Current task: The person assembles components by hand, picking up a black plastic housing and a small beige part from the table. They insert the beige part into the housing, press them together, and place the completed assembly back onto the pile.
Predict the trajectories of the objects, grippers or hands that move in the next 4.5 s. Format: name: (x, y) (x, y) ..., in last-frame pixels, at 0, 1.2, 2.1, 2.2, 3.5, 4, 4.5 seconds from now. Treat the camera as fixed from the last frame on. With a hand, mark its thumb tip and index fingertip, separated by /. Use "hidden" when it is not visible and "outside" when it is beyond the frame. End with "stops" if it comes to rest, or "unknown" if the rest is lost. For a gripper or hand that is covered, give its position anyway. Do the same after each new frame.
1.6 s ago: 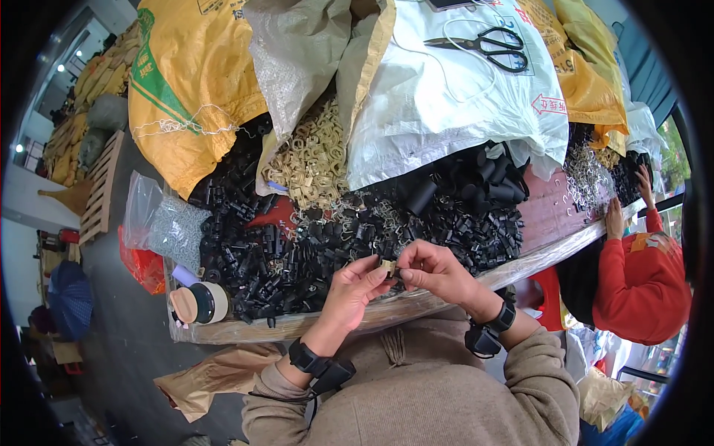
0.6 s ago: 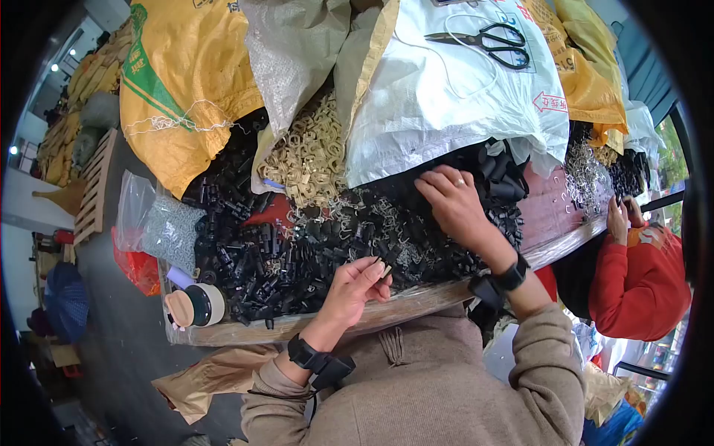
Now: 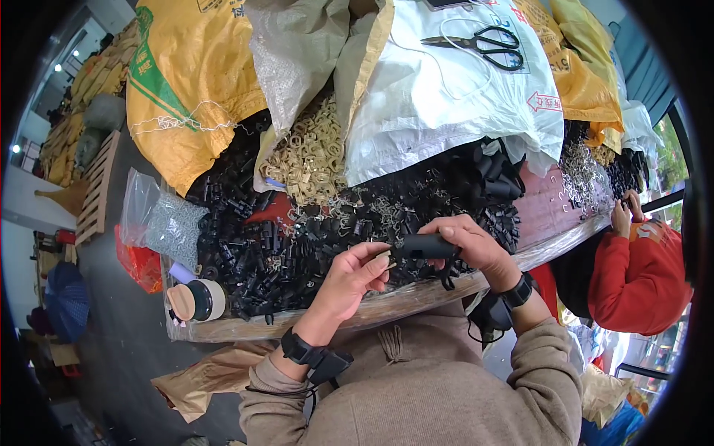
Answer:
black cylindrical housing: (426, 246) (488, 282) (523, 295) (521, 296) hidden hidden hidden
black plastic insert: hidden hidden hidden hidden hidden (256, 217) (333, 240)
left hand: (381, 256)/(387, 246) (457, 274)/(455, 253) (480, 289)/(480, 266) (471, 284)/(471, 261) (261, 216)/(252, 203) (271, 219)/(253, 212) (325, 252)/(328, 241)
right hand: (440, 232)/(419, 239) (486, 313)/(458, 252) (517, 305)/(500, 283) (519, 308)/(504, 288) (480, 269)/(477, 254) (428, 270)/(426, 263) (428, 261)/(428, 257)

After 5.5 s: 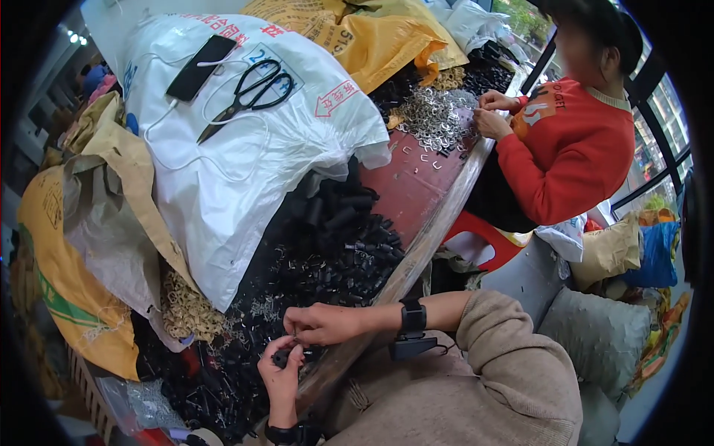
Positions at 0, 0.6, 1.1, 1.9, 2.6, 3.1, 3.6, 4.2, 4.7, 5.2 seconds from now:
black plastic insert: (283, 356) (283, 348) (287, 349) (279, 354) (288, 346) (306, 337) (313, 344) (299, 341) (286, 342) (282, 332)
left hand: (300, 347)/(294, 339) (295, 340)/(298, 339) (303, 341)/(302, 340) (288, 342)/(292, 344) (298, 336)/(302, 339) (294, 337)/(304, 324) (305, 342)/(315, 329) (295, 347)/(304, 337) (281, 351)/(290, 340) (276, 343)/(284, 331)
right hand: (302, 339)/(297, 332) (308, 344)/(292, 335) (305, 338)/(295, 328) (298, 347)/(301, 343) (305, 340)/(309, 338) (316, 335)/(316, 334) (327, 347)/(320, 344) (307, 341)/(302, 337) (293, 292)/(292, 289) (292, 300)/(297, 303)

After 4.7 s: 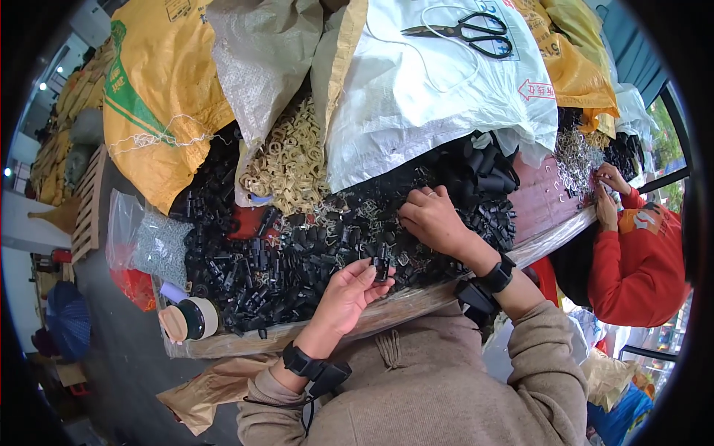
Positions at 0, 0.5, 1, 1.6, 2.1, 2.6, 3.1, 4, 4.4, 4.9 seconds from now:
black plastic insert: (380, 262) (387, 250) (389, 249) (396, 259) (389, 260) (401, 265) (406, 268) (313, 226) (312, 212) (283, 216)
small metal wire clip: hidden (412, 232) (404, 259) (409, 258) (409, 258) (415, 265) hidden hidden hidden hidden
left hand: (371, 268)/(383, 262) (376, 258)/(387, 251) (378, 260)/(390, 248) (384, 267)/(394, 256) (376, 262)/(391, 255) (387, 271)/(400, 262) (396, 277)/(404, 271) (324, 241)/(318, 228) (318, 220)/(307, 203) (289, 228)/(284, 212)
right hand: (409, 220)/(411, 216) (419, 226)/(419, 232) (409, 250)/(410, 257) (414, 257)/(415, 262) (417, 256)/(414, 259) (423, 263)/(424, 267) (420, 274)/(422, 271) (411, 275)/(413, 259) (446, 266)/(449, 260) (589, 246)/(592, 241)

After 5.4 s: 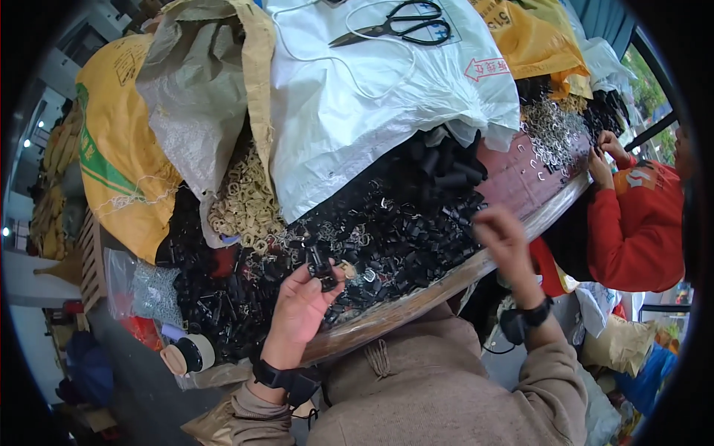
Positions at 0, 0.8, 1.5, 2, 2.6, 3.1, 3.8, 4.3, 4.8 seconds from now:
black plastic insert: (320, 268) (357, 265) (350, 262) (375, 269) (371, 318) (375, 321) (310, 266) (356, 265) (380, 279)
beige plastic ring: (347, 270) (382, 267) (382, 268) (406, 263) (376, 315) (372, 322) (312, 278) (355, 279) (352, 280)
left hand: (317, 281)/(327, 261) (350, 278)/(364, 260) (339, 262)/(355, 252) (359, 276)/(368, 269) (364, 305)/(378, 310) (365, 316)/(377, 321) (308, 282)/(316, 276) (351, 283)/(355, 274) (375, 285)/(390, 288)
right hand: (484, 230)/(482, 220) (382, 278)/(374, 260) (385, 279)/(383, 258) (407, 275)/(403, 255) (393, 321)/(376, 304) (391, 324)/(372, 306) (350, 266)/(353, 260) (367, 281)/(372, 286) (388, 290)/(387, 272)

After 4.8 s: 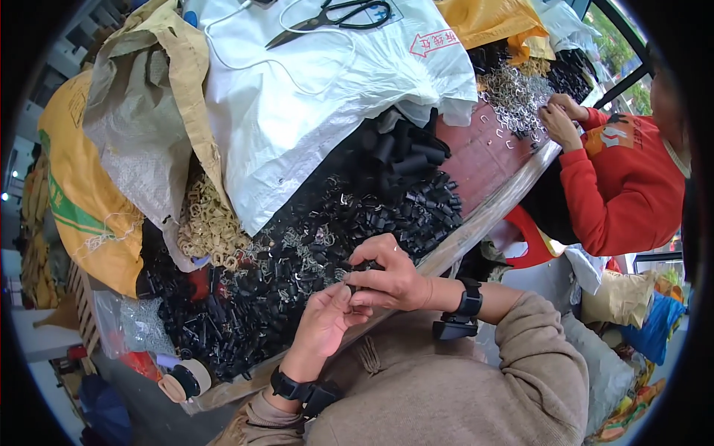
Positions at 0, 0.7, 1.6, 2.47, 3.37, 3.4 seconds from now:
black plastic insert: (347, 281) (322, 278) (342, 299) (337, 291) hidden hidden
beige plastic ring: (322, 285) (319, 288) (339, 300) hidden hidden hidden
black cylindrical housing: (409, 165) (403, 193) (359, 298) (370, 291) (374, 296) (375, 296)
left hand: (343, 288)/(360, 288) (311, 285)/(321, 274) (344, 304)/(349, 288) (358, 300)/(334, 256) (362, 304)/(347, 263) (362, 303)/(347, 263)
right hand: (357, 291)/(352, 273) (408, 206)/(404, 177) (371, 310)/(352, 293) (385, 323)/(340, 272) (389, 293)/(343, 284) (390, 292)/(344, 285)

